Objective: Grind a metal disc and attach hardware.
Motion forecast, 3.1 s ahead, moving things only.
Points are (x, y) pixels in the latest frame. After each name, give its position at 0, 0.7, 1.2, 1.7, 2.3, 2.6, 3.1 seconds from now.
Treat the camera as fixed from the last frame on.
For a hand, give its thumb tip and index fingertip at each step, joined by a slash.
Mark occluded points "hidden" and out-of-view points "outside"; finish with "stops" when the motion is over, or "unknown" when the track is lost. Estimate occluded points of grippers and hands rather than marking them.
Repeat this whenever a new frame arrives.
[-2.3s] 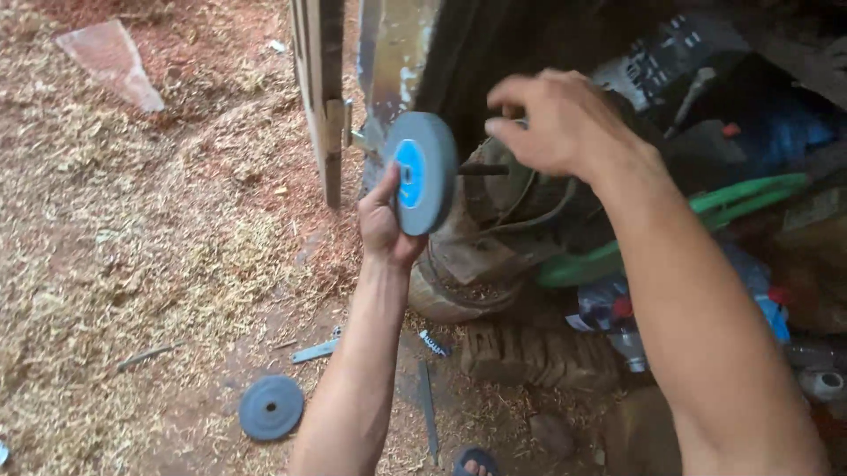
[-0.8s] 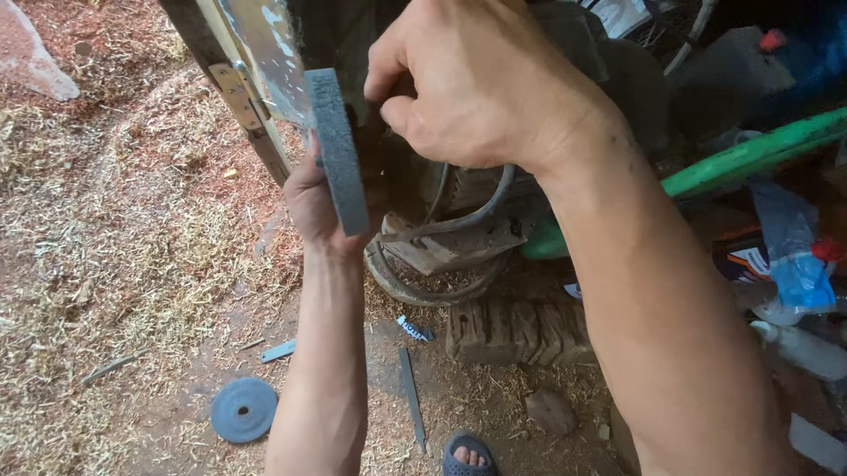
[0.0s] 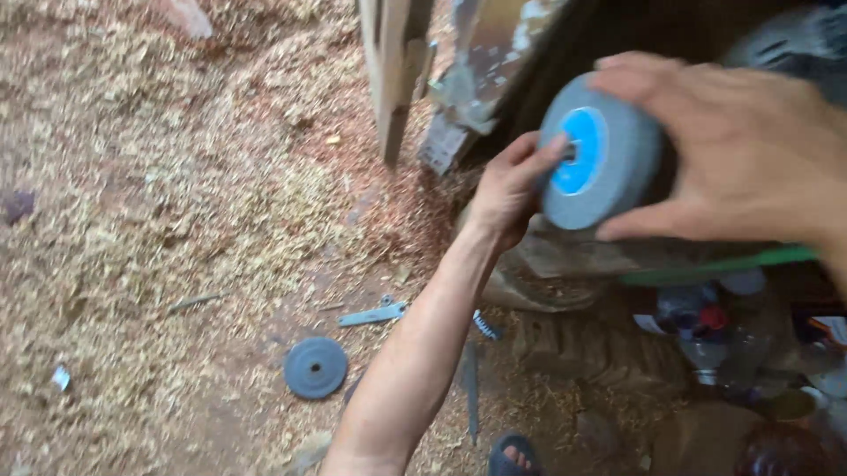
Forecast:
grey grinding wheel with blue label: (596, 152) hidden hidden hidden (588, 125) (576, 126) (566, 129)
rusty metal washer: hidden (410, 309) (419, 301) (462, 270) (567, 110) stops
left hand: (556, 140)/(566, 137) (392, 296)/(402, 291) (415, 300)/(418, 298) (435, 260)/(445, 258) (547, 127)/(547, 102) (555, 139)/(555, 115) (562, 128)/(561, 109)

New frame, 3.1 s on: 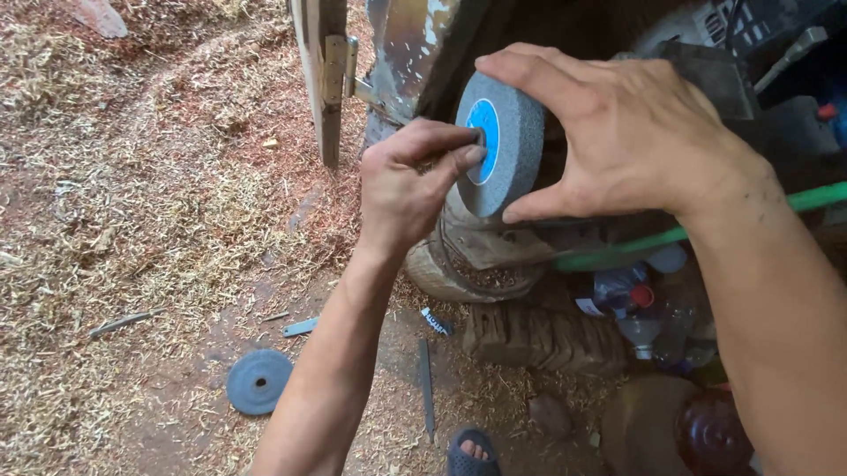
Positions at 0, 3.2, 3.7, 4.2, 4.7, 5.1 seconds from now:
round metal flange nut: (332, 300) (332, 300) (332, 300) (326, 284) (374, 217) (470, 126)
rusty metal washer: (478, 143) hidden hidden (473, 123) stops
rusty metal washer: hidden (390, 303) (398, 320) stops
left hand: (478, 154)/(475, 135) (390, 297)/(397, 302) (340, 304)/(334, 292) (334, 286)/(327, 271) (375, 217)/(376, 205) (470, 138)/(465, 115)

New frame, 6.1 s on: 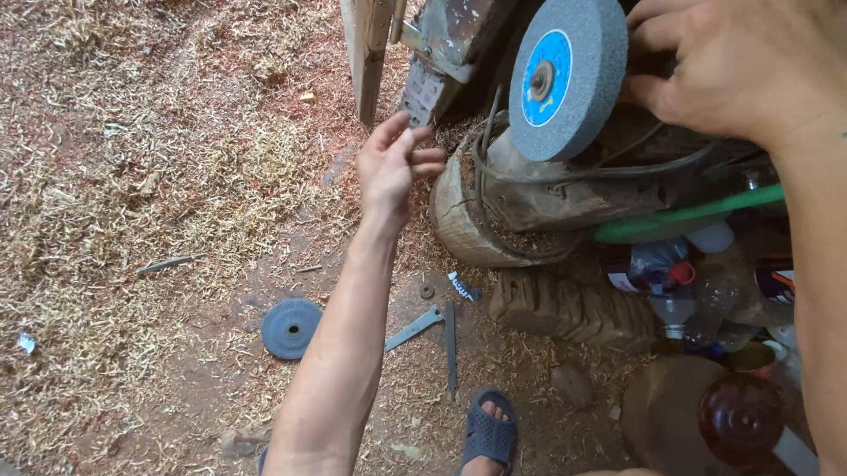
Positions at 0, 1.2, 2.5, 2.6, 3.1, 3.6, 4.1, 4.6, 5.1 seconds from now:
grey grinding wheel with blue label: (565, 77) (565, 77) (561, 100) (561, 105) (560, 78) (559, 81) (559, 74) stops
round metal flange nut: (412, 128) (490, 122) (533, 76) (534, 82) (524, 82) (523, 88) (516, 85) (506, 85) (505, 83)
left hand: (406, 135)/(403, 117) (471, 120)/(478, 102) (524, 67)/(526, 69) (526, 71)/(523, 80) (534, 98)/(536, 61) (531, 108)/(540, 60) (528, 100)/(543, 64) (529, 103)/(537, 62) (533, 79)/(525, 62)
right hand: (621, 93)/(642, 43) (648, 74)/(636, 61) (637, 94)/(634, 86) (637, 97)/(635, 91) (610, 81)/(616, 70) (611, 86)/(621, 72) (617, 76)/(617, 66) (611, 81)/(612, 65) (621, 69)/(618, 60)

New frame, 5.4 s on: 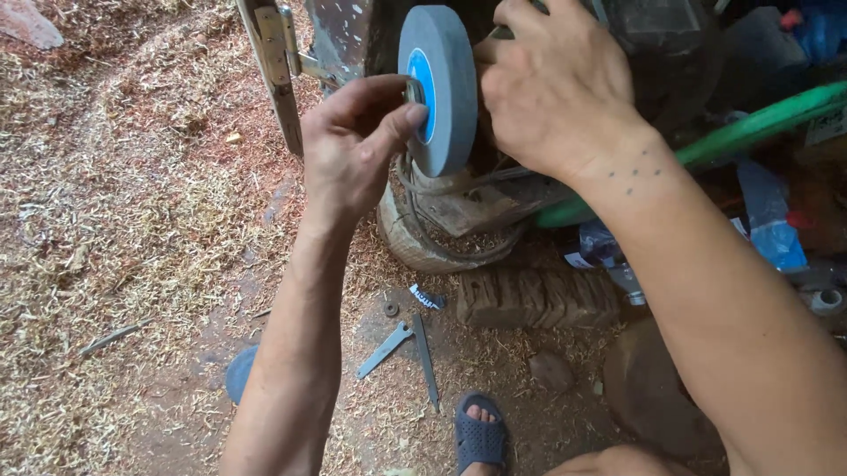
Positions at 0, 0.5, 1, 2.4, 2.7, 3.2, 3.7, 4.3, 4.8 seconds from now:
grey grinding wheel with blue label: (438, 91) (435, 89) (441, 82) (479, 102) (479, 102) (479, 102) (479, 102) (461, 83) (477, 84)
flat metal wrench: (384, 350) (384, 350) (384, 350) (384, 350) (384, 350) (420, 318) (407, 286) (413, 115) (446, 106)
round metal flange nut: (413, 95) (410, 96) (413, 90) hidden (457, 88) stops
left hand: (418, 109)/(409, 85) (378, 83)/(406, 96) (418, 87)/(417, 77) (365, 194)/(353, 159) (369, 308)/(367, 302) (407, 330)/(406, 321) (405, 294)/(402, 285) (402, 131)/(403, 92) (437, 125)/(433, 86)
right hand: (495, 84)/(504, 85) (493, 82)/(504, 80) (496, 70)/(500, 77) (652, 3)/outside unknown

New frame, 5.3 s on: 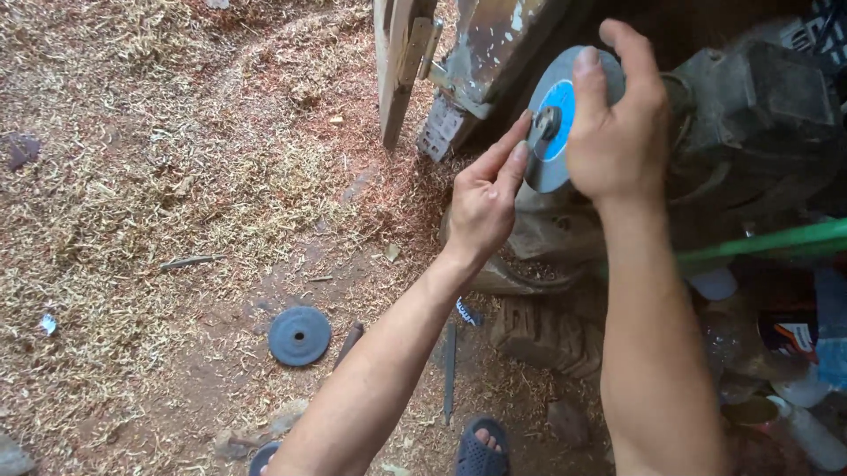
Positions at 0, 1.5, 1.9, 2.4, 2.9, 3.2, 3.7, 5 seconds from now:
grey grinding wheel with blue label: (566, 119) (576, 125) (585, 112) (584, 117) (584, 122) (573, 120) (573, 127) (580, 127)
flat metal wrench: (535, 135) (512, 118) (536, 140) (542, 140) (541, 137) (491, 126) (537, 148) (540, 143)
left hand: (524, 150)/(526, 118) (506, 136)/(512, 134) (535, 164)/(541, 142) (534, 173)/(536, 141) (528, 164)/(534, 128) (485, 154)/(492, 128) (533, 172)/(535, 153) (546, 171)/(545, 157)
right hand: (589, 64)/(608, 32) (601, 91)/(617, 57) (595, 127)/(645, 76) (605, 113)/(637, 69) (611, 100)/(634, 55) (587, 119)/(633, 52) (586, 157)/(601, 119) (537, 157)/(630, 109)

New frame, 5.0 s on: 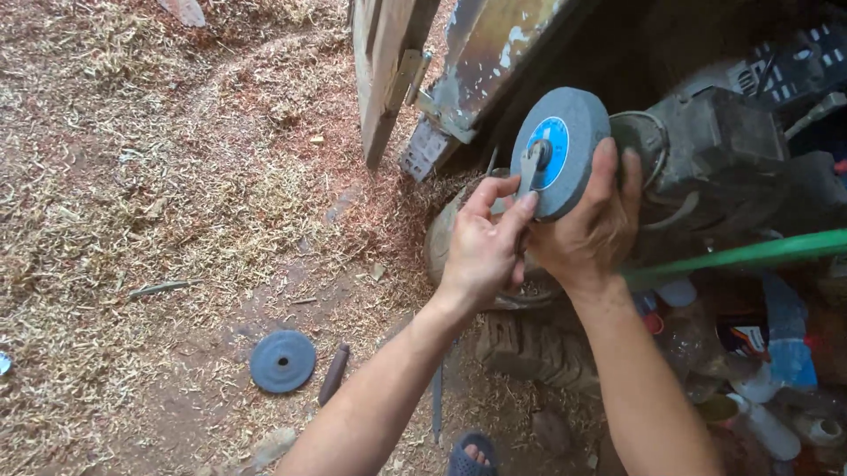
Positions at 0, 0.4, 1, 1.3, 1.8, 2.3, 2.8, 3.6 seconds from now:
grey grinding wheel with blue label: (560, 153) (555, 155) (550, 158) (548, 160) (533, 159) stops
flat metal wrench: (528, 175) (522, 174) (515, 177) (511, 176) (493, 170) (491, 162) (455, 135) (432, 332)
left hand: (532, 198)/(529, 183) (520, 204)/(523, 181) (501, 211)/(506, 175) (497, 205)/(505, 163) (489, 195)/(483, 157) (487, 181)/(483, 149) (454, 156)/(452, 139) (437, 361)/(431, 354)
right hand: (522, 184)/(611, 145) (516, 187)/(610, 140) (514, 191)/(609, 138) (514, 188)/(606, 138) (509, 185)/(599, 137) (508, 188)/(596, 141) (676, 86)/(701, 90) (658, 79)/(686, 76)

